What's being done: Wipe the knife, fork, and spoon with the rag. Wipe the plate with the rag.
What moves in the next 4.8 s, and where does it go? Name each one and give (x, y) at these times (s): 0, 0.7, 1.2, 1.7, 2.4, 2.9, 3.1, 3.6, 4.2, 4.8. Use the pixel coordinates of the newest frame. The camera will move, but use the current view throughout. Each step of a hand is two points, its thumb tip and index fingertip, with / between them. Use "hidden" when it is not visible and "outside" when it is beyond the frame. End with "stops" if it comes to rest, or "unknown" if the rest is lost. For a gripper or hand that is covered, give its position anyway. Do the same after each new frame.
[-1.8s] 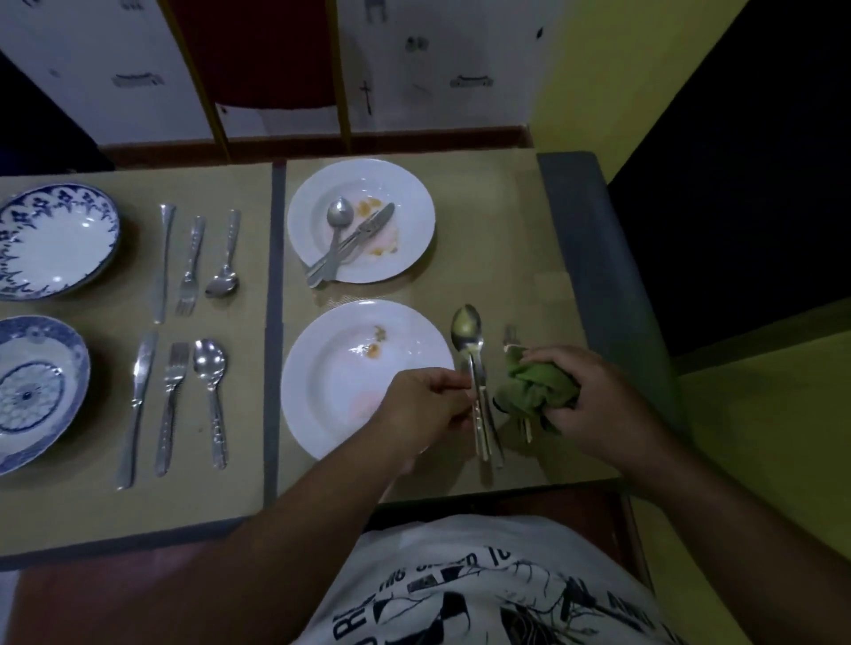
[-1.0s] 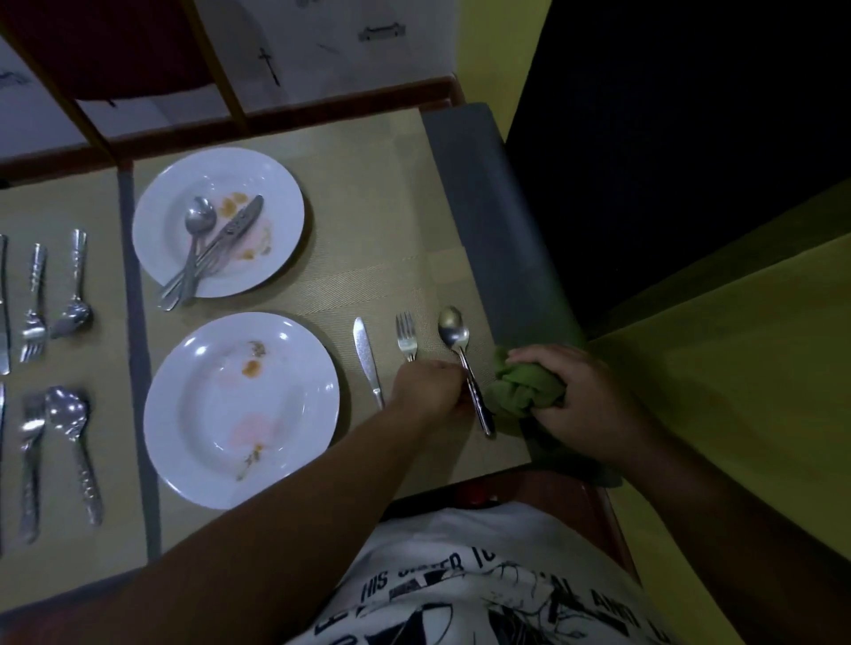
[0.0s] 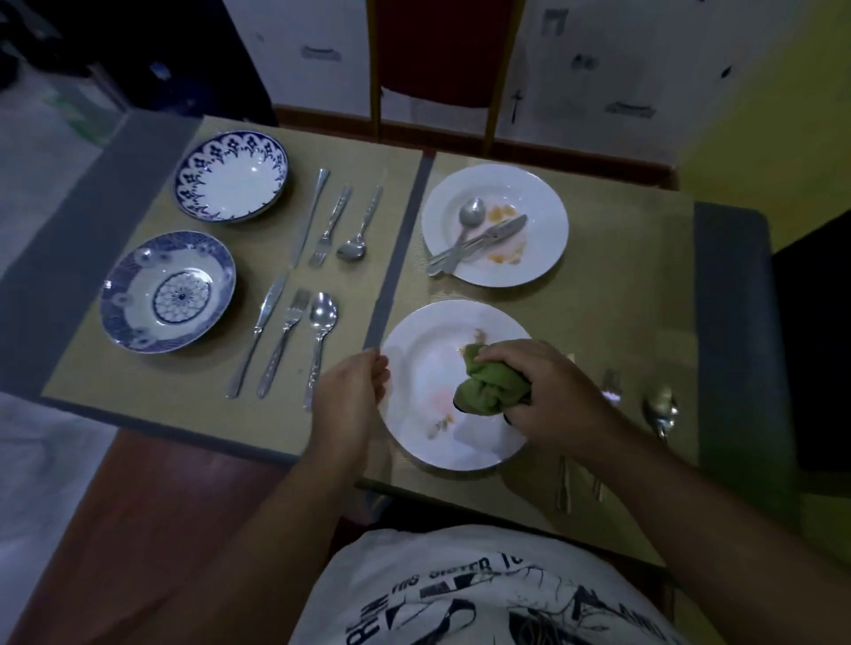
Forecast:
green rag: (489, 386) (474, 343) (418, 358) (444, 343) (429, 374) (433, 398) (461, 411) (435, 362) (468, 374) (496, 350)
white plate: (457, 384) (453, 392) (457, 377) (472, 381) (481, 390) (476, 384) (472, 376) (478, 356) (455, 352) (477, 361)
left hand: (377, 358)/(394, 366) (382, 363)/(402, 361) (376, 339)/(397, 352) (388, 340)/(412, 345) (395, 339)/(420, 350) (391, 329)/(415, 343) (387, 327)/(412, 336) (390, 324)/(413, 329) (375, 315)/(396, 321) (396, 331)/(418, 335)
right hand: (511, 400)/(479, 357) (488, 365)/(471, 312) (405, 393)/(408, 345) (442, 374)/(437, 328) (427, 407)/(413, 359) (432, 436)/(411, 388) (466, 442)/(440, 404) (416, 385)/(411, 365) (462, 420)/(447, 378) (486, 386)/(497, 329)

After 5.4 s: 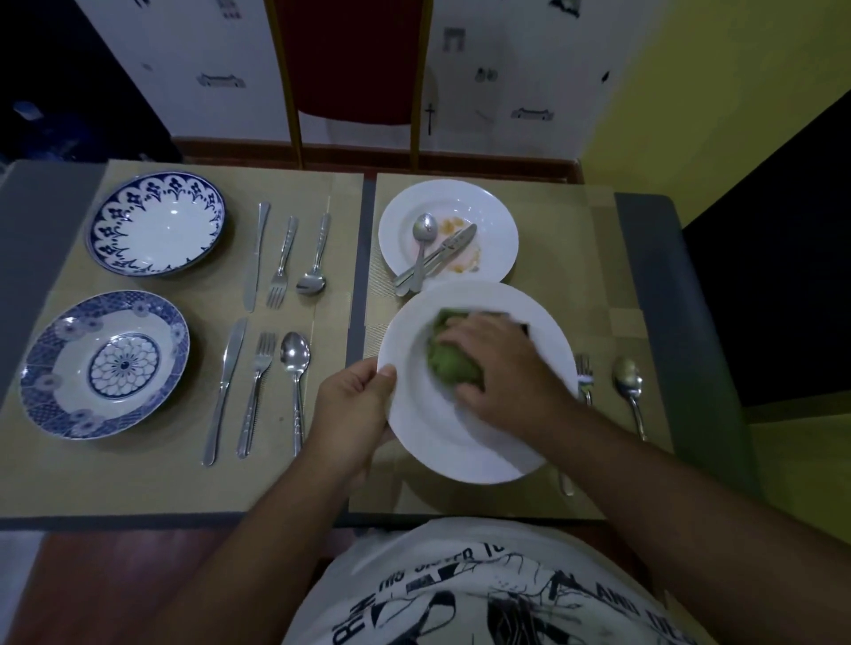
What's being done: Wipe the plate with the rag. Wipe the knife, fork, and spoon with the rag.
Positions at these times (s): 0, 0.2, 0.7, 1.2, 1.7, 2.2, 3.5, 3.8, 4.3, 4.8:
green rag: (455, 355) (479, 396) (479, 387) (519, 403) (500, 388) (495, 324) (510, 261) (510, 249) (497, 273) (516, 264)
white plate: (477, 380) (459, 369) (457, 381) (440, 405) stops
metal spoon: (420, 250) (420, 250) (420, 250) (420, 250) (420, 250) (420, 250) (418, 244) (460, 307) (467, 324) (463, 330)
left hand: (388, 369)/(410, 370) (386, 358)/(406, 363) (375, 372)/(395, 371) (369, 387)/(383, 387) (318, 352)/(354, 379) (378, 246)/(419, 277) (426, 259)/(417, 244) (468, 317)/(477, 301) (477, 324)/(490, 304) (460, 335)/(473, 323)
right hand: (458, 391)/(440, 344) (489, 425)/(472, 390) (490, 413)/(467, 374) (522, 417)/(506, 375) (508, 403)/(485, 360) (503, 334)/(481, 290) (512, 273)/(501, 225) (520, 272)/(500, 227) (510, 303)/(485, 275) (534, 293)/(508, 255)

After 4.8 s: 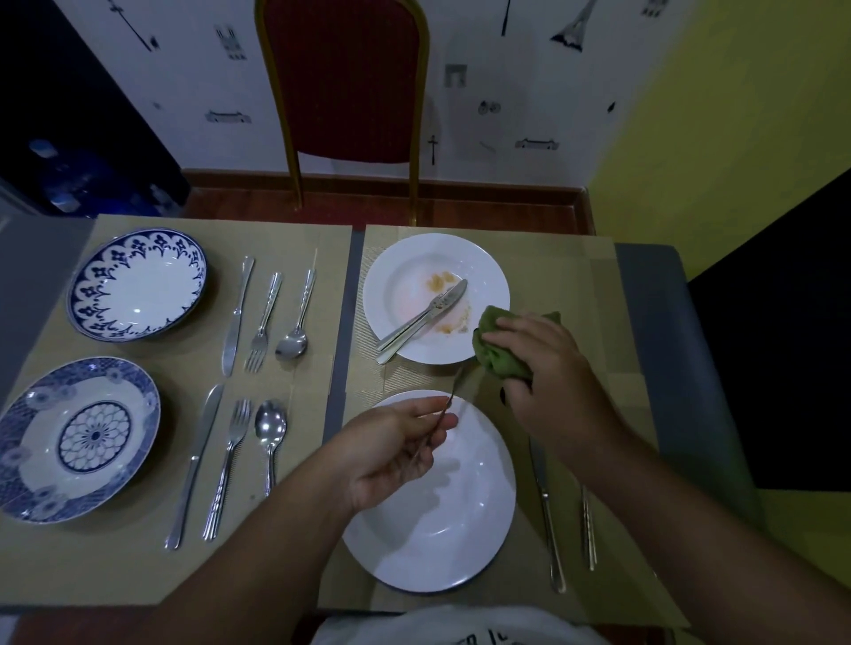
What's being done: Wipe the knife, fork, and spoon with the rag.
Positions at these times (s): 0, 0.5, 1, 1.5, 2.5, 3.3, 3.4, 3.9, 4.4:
green rag: (499, 346) (474, 380) (503, 357) (472, 397) (465, 420) (521, 402) (523, 402) (571, 405) (671, 384)
metal spoon: (443, 412) (431, 428) (437, 418) (439, 440) (435, 459) (458, 403) (465, 393) (509, 390) (601, 334)
left hand: (438, 421)/(453, 407) (435, 431)/(449, 415) (437, 431)/(444, 409) (446, 446)/(455, 417) (445, 446)/(462, 432) (458, 397)/(465, 409) (456, 385)/(472, 403) (528, 393)/(508, 376) (607, 337)/(596, 331)
right hand: (518, 377)/(490, 335) (490, 408)/(459, 374) (528, 377)/(501, 337) (493, 426)/(463, 394) (494, 444)/(451, 404) (538, 410)/(510, 368) (541, 408)/(511, 368) (589, 422)/(560, 377) (684, 397)/(665, 355)

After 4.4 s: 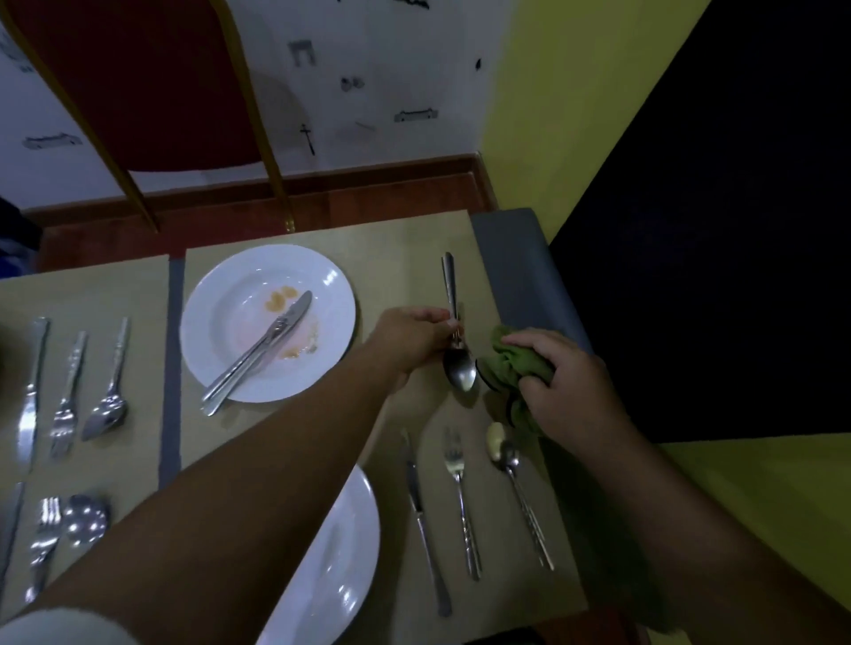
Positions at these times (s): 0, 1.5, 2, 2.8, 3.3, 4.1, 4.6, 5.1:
green rag: (515, 370) (351, 354) (317, 370) (232, 406) (248, 421) (258, 450) (273, 438) (311, 405)
metal fork: (247, 355) (247, 355) (245, 344) (226, 470) (222, 486) (227, 504) (227, 504) (231, 478)
left hand: (454, 327)/(449, 321) (164, 312)/(219, 346) (231, 358)/(229, 349) (232, 463)/(245, 454) (220, 489)/(234, 469) (230, 505)/(245, 484) (227, 520)/(255, 486) (224, 498)/(245, 486)
right hand: (530, 380)/(503, 340) (372, 358)/(330, 323) (340, 376)/(295, 340) (247, 445)/(222, 372) (279, 445)/(226, 408) (299, 471)/(231, 431) (308, 458)/(251, 424) (351, 424)/(298, 386)

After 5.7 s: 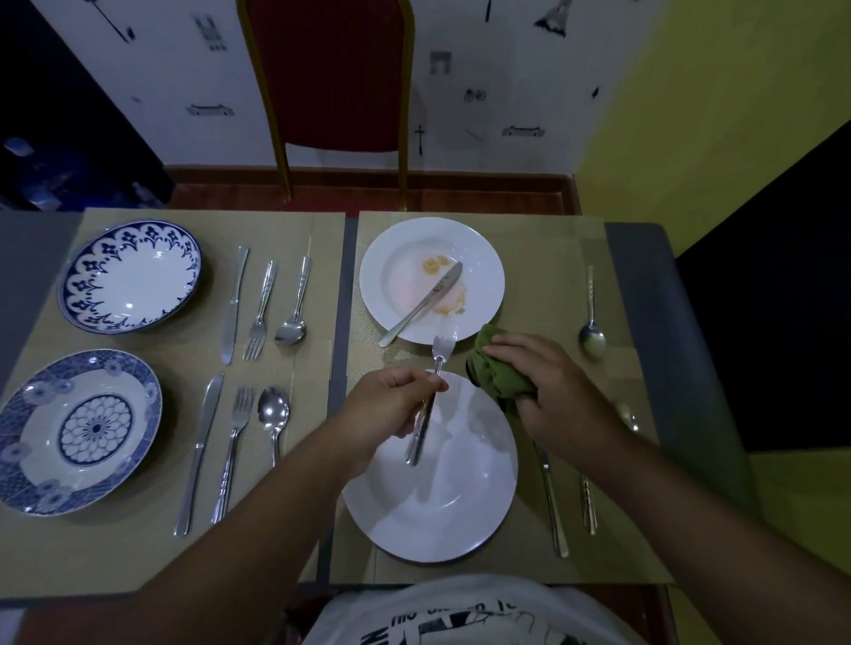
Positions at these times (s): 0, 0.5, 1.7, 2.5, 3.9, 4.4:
green rag: (497, 367) (524, 361) (644, 331) (658, 341) (519, 293) (488, 292)
metal fork: (429, 398) (468, 368) (559, 310) (555, 298) stops
left hand: (435, 379)/(447, 389) (469, 370)/(476, 348) (563, 314)/(565, 306) (557, 281)/(579, 318) (403, 262)/(435, 292) (426, 315)/(421, 312)
right hand: (527, 390)/(489, 345) (554, 385)/(515, 338) (668, 354)/(638, 311) (682, 366)/(653, 321) (548, 313)/(516, 271) (512, 311)/(482, 270)

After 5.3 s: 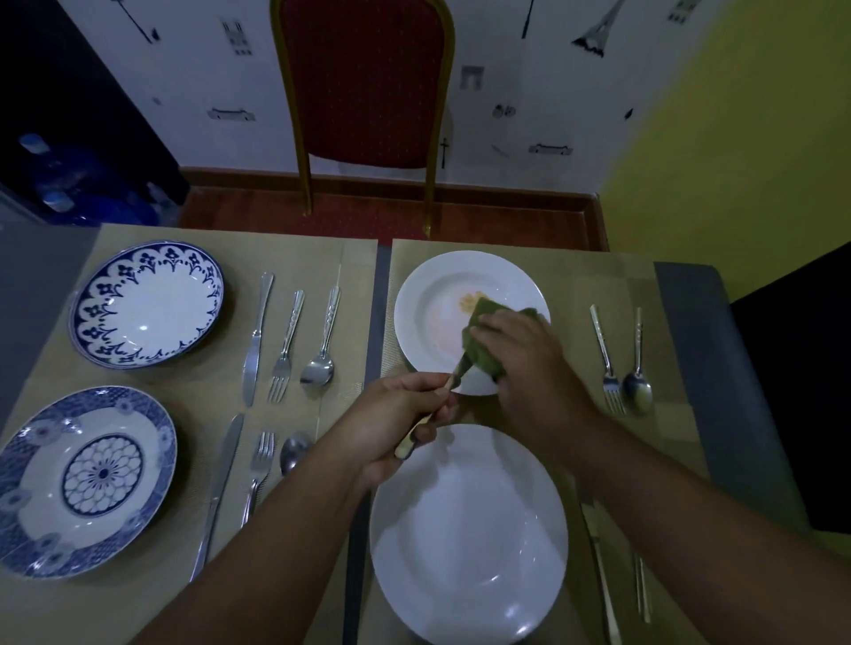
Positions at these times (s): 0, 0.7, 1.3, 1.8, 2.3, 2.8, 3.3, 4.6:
green rag: (484, 339) (483, 390) (515, 357) (487, 405) (528, 378) (538, 411) (563, 423) (683, 434)
metal table knife: (445, 391) (454, 394) (450, 398) (452, 413) (454, 438) (476, 383) (488, 414) (591, 392)
left hand: (443, 403)/(460, 390) (453, 403)/(467, 386) (441, 407)/(458, 395) (453, 416)/(464, 408) (457, 435)/(465, 440) (458, 386)/(486, 396) (497, 410)/(490, 387) (587, 392)/(585, 385)
right hand: (510, 371)/(480, 336) (510, 409)/(475, 362) (547, 378)/(513, 331) (519, 423)/(475, 388) (564, 397)/(520, 360) (573, 431)/(530, 385) (599, 443)/(553, 395) (715, 458)/(668, 408)

